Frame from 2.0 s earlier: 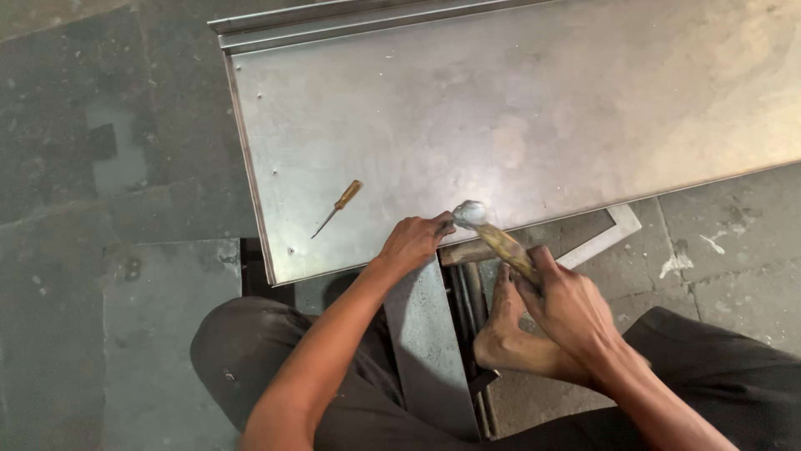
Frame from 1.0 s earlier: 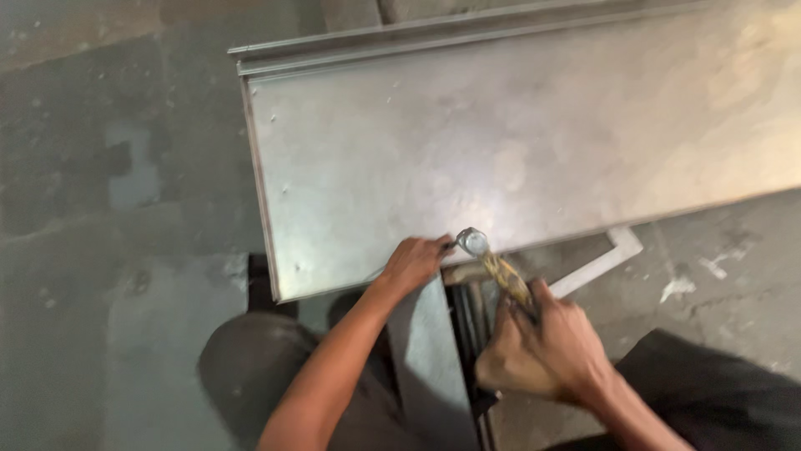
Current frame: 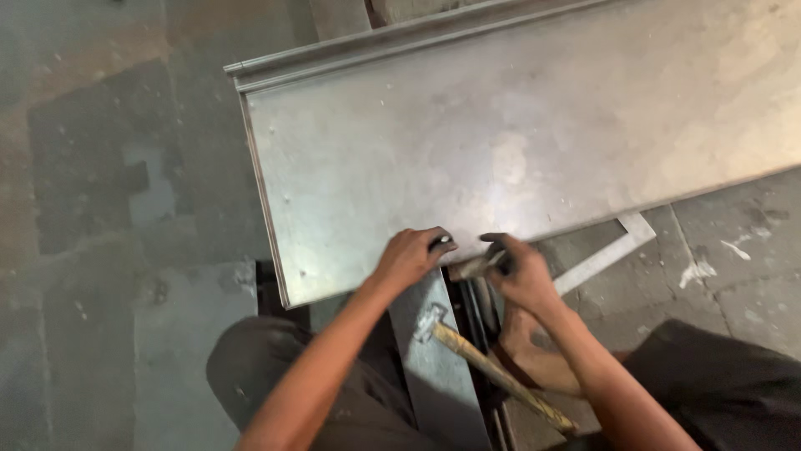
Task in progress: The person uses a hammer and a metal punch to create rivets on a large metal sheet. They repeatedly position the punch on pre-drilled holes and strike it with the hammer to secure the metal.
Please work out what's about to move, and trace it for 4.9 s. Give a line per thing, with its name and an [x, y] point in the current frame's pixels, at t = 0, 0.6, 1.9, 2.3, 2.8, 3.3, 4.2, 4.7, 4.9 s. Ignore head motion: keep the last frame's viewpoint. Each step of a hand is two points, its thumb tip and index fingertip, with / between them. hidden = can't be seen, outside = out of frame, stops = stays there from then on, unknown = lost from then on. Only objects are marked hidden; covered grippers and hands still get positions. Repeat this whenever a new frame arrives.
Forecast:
wooden-handled hammer: [486, 367] [486, 367] [456, 363] [469, 329] [556, 25] [509, 7] [440, 75] [498, 238] [506, 264]
thin punch with amber handle: hidden [382, 234] [329, 61] [349, 67] [341, 77] [346, 85] [361, 94] [373, 88] [373, 93]
dark steel punch: [442, 241] [488, 231] hidden hidden hidden hidden hidden hidden hidden
left hand: [451, 247]/[446, 244] [366, 251]/[370, 247] [363, 80]/[357, 83] [384, 98]/[380, 104] [382, 104]/[378, 109] [382, 109]/[377, 113] [386, 112]/[382, 111] [392, 96]/[383, 100] [388, 96]/[381, 99]
right hand: [486, 267]/[484, 240] [510, 224]/[508, 219] [498, 298]/[509, 288] [488, 296]/[497, 284] [510, 65]/[522, 59] [450, 51]/[462, 55] [423, 111]/[437, 111] [498, 264]/[509, 252] [508, 286]/[523, 269]

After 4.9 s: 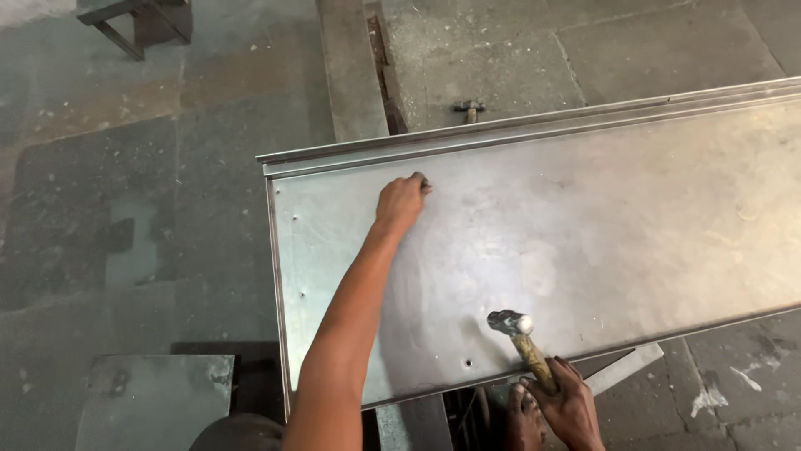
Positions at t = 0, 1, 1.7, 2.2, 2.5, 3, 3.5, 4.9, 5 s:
wooden-handled hammer: [531, 357] [553, 370] [617, 447] outside outside outside outside stops
thin punch with amber handle: [419, 182] [441, 328] [446, 332] [450, 334] [443, 339] [452, 337] [464, 327] [453, 325] [467, 334]
large flanged metal sheet: [557, 238] [557, 238] [557, 238] [557, 238] [557, 238] [557, 238] [557, 238] [576, 229] [570, 230]
left hand: [425, 178]/[417, 179] [449, 333]/[445, 317] [452, 335]/[449, 326] [455, 336]/[454, 328] [450, 340]/[453, 331] [438, 335]/[437, 326] [477, 415]/[465, 391] [466, 335]/[464, 328] [474, 334]/[469, 326]
right hand: [532, 380]/[547, 363] [533, 363]/[550, 360] [540, 391]/[552, 368] [555, 415]/[562, 396] [566, 419]/[581, 409] outside [510, 367]/[507, 363] [535, 343]/[515, 355] [530, 344]/[511, 355]

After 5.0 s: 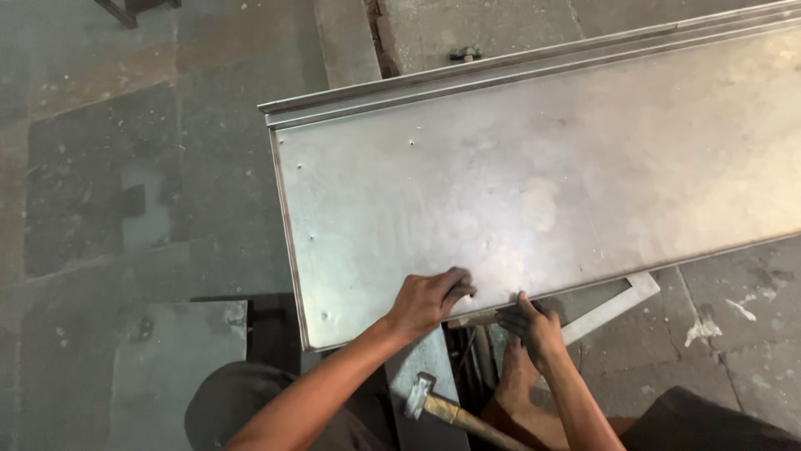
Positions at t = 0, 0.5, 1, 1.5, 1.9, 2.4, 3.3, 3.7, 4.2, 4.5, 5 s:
wooden-handled hammer: [466, 421] [422, 396] [472, 202] [408, 159] [423, 142] [423, 192] [469, 414] stops
thin punch with amber handle: [459, 282] [401, 157] [404, 162] [408, 172] [408, 176] [403, 177] [408, 161] [403, 160] [272, 281] [238, 333] [234, 338]
large flanged metal sheet: [557, 173] [524, 173] [524, 173] [524, 173] [524, 173] [524, 173] [524, 173] [574, 182] [561, 174] [493, 204] [474, 210]
left hand: [466, 281]/[462, 274] [408, 163]/[404, 158] [410, 170]/[406, 173] [407, 179]/[405, 179] [407, 179]/[405, 180] [406, 182]/[403, 175] [422, 162]/[417, 162] [390, 139]/[391, 143] [363, 300]/[341, 279] [298, 354]/[288, 344] [285, 362]/[277, 359]
right hand: [526, 294]/[508, 307] [506, 338]/[516, 342] [520, 271]/[529, 271] [474, 203]/[481, 199] [456, 181]/[464, 191] [453, 230]/[467, 225] [653, 279]/[632, 287] [646, 276]/[641, 280] [573, 259]/[561, 260] [482, 307]/[479, 315] [523, 293]/[516, 302]

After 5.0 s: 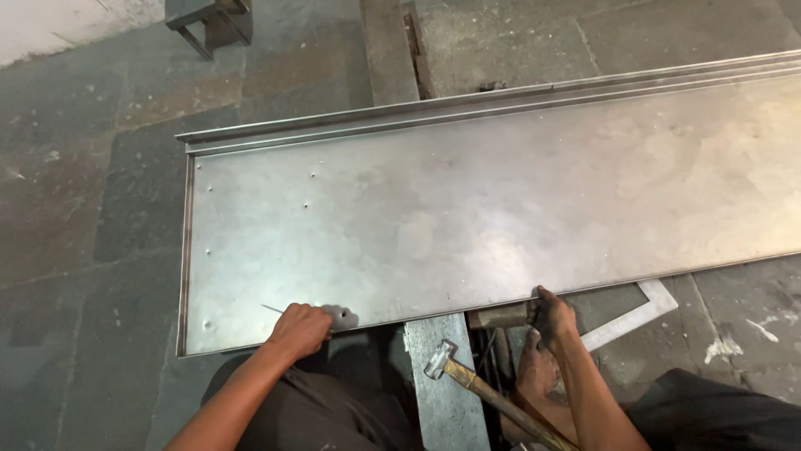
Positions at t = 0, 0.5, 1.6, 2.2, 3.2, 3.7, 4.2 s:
wooden-handled hammer: [491, 396] [491, 396] [571, 286] [526, 299] [488, 401] [475, 403] [465, 386]
thin punch with amber handle: [280, 311] [437, 244] [473, 264] [470, 274] [489, 276] [459, 235] [443, 199]
large flanged metal sheet: [501, 200] [475, 189] stops
left hand: [323, 335]/[316, 332] [446, 250]/[441, 240] [476, 270]/[473, 268] [477, 278]/[473, 275] [491, 273]/[487, 269] [460, 227]/[464, 227] [451, 206]/[446, 206]
right hand: [541, 288]/[535, 296] [495, 339]/[503, 346] [558, 330]/[569, 322] [550, 337]/[560, 331] [489, 423]/[514, 419] [467, 408]/[480, 375] [495, 392]/[493, 372]

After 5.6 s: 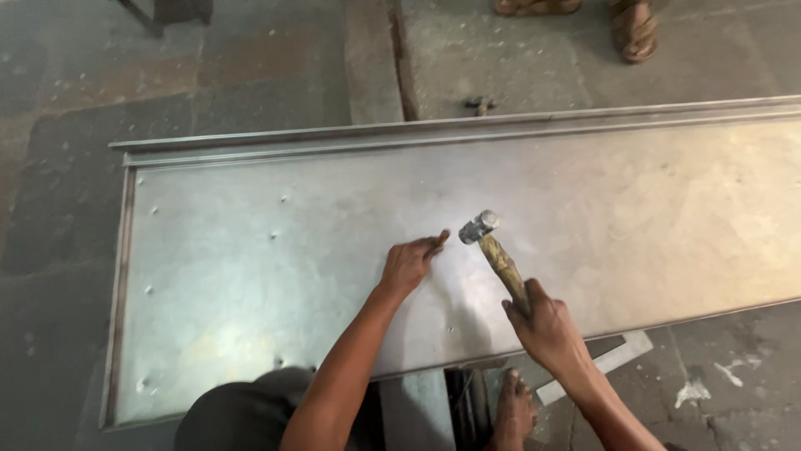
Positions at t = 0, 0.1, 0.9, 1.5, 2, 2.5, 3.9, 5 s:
wooden-handled hammer: [504, 268] [531, 255] [541, 264] [486, 325] [497, 324] [503, 311] [621, 161] [460, 178]
thin punch with amber handle: [439, 241] [437, 239] [436, 240] [439, 231] [438, 235] [418, 164] [428, 165] [424, 173]
left hand: [440, 243]/[439, 240] [437, 246]/[437, 243] [436, 246]/[436, 240] [451, 234]/[438, 236] [448, 236]/[442, 237] [428, 169]/[419, 161] [428, 174]/[422, 174] [428, 177]/[423, 175]
right hand: [504, 301]/[523, 299] [526, 293]/[543, 293] [512, 285]/[531, 278] [484, 349]/[500, 347] [487, 347]/[502, 340] [490, 333]/[504, 337] [538, 160]/[557, 155] [473, 200]/[479, 195]

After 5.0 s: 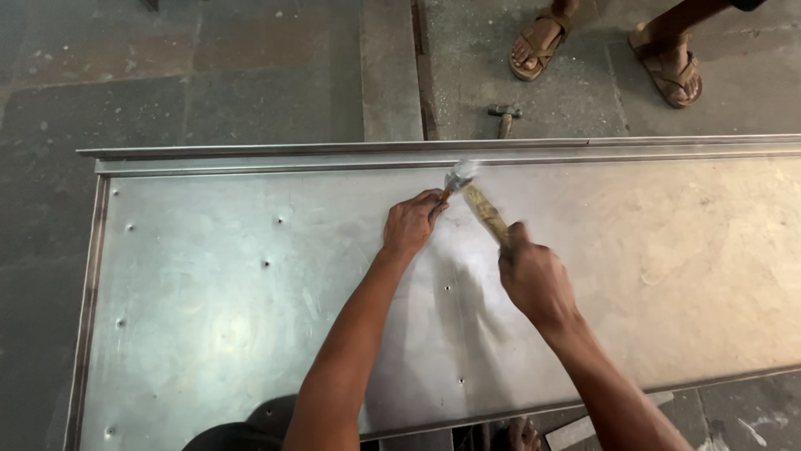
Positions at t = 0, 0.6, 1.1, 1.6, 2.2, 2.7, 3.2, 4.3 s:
wooden-handled hammer: [489, 218] [515, 215] [671, 342] [681, 407] [631, 394] [554, 403] [536, 402] [553, 384]
thin punch with amber handle: [442, 199] [441, 198] [435, 186] [424, 204] [235, 388] [166, 412] [285, 283] [457, 338]
large flanged metal sheet: [461, 286] [461, 286] [461, 286] [465, 290] [454, 265] [424, 269] stops
left hand: [446, 205]/[440, 201] [444, 207]/[440, 203] [445, 184]/[433, 184] [432, 200]/[432, 198] [262, 399]/[245, 388] [185, 416]/[174, 409] [306, 290]/[289, 279] [468, 349]/[463, 339]
right hand: [503, 244]/[510, 239] [506, 249]/[523, 244] [634, 355]/[643, 355] [659, 383]/[665, 391] [614, 374]/[618, 380] [533, 384]/[534, 384] [510, 388]/[520, 380] [526, 389]/[539, 393]

